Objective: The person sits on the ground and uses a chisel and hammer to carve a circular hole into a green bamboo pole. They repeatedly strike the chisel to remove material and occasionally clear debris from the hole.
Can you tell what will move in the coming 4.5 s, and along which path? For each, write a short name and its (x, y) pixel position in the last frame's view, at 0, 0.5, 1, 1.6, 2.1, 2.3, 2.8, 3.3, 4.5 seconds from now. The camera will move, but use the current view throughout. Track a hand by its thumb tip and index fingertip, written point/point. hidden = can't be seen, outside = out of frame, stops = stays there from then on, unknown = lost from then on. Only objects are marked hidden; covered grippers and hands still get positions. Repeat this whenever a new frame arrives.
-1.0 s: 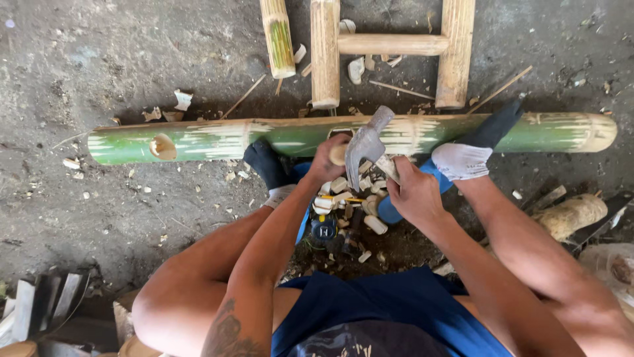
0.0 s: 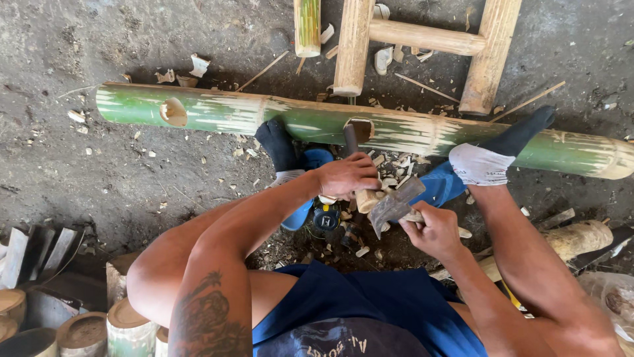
claw hammer with wooden handle: (408, 213) (385, 210) (380, 198) (381, 212) (383, 208) (375, 212) (369, 210) (391, 199) (385, 226)
chisel with wooden handle: (358, 169) (358, 161) (360, 158) (353, 163) (351, 160) (350, 156) (352, 157) (358, 104) (367, 164)
left hand: (350, 197)/(378, 187) (353, 188)/(375, 169) (351, 185)/(373, 162) (337, 190)/(365, 178) (338, 186)/(365, 170) (339, 185)/(364, 166) (348, 179)/(361, 161) (374, 121)/(367, 86) (358, 187)/(383, 180)
right hand: (399, 217)/(409, 213) (380, 222)/(395, 212) (373, 213)/(394, 213) (371, 224)/(386, 211) (368, 216)/(391, 209) (364, 229)/(381, 215) (359, 209)/(373, 199) (383, 206)/(395, 200) (376, 237)/(402, 225)

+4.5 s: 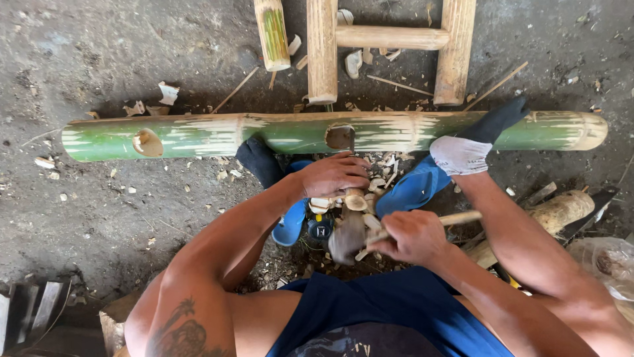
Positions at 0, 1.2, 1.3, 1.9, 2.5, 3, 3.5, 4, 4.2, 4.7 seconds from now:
claw hammer with wooden handle: (376, 235) (374, 209) (365, 227) (371, 233) (384, 206) (396, 204) (399, 213) (395, 208) (391, 192) (396, 188)
chisel with wooden handle: (351, 175) (345, 166) (348, 171) (352, 167) (356, 162) (358, 168) (369, 159) (369, 157) (364, 150) (362, 153)
left hand: (345, 198)/(368, 188) (341, 191)/(369, 179) (338, 192)/(366, 180) (346, 189)/(367, 171) (357, 188)/(378, 164) (355, 189)/(377, 178) (369, 183)/(393, 169) (370, 185)/(392, 165) (367, 181)/(389, 161) (365, 168)/(386, 159)
right hand: (369, 247)/(392, 231) (365, 222)/(385, 218) (361, 234)/(381, 222) (364, 243)/(387, 228) (378, 218)/(394, 208) (391, 213)/(405, 207) (392, 225)/(404, 219) (394, 216)/(401, 212) (392, 211)/(400, 209) (391, 192)/(394, 196)

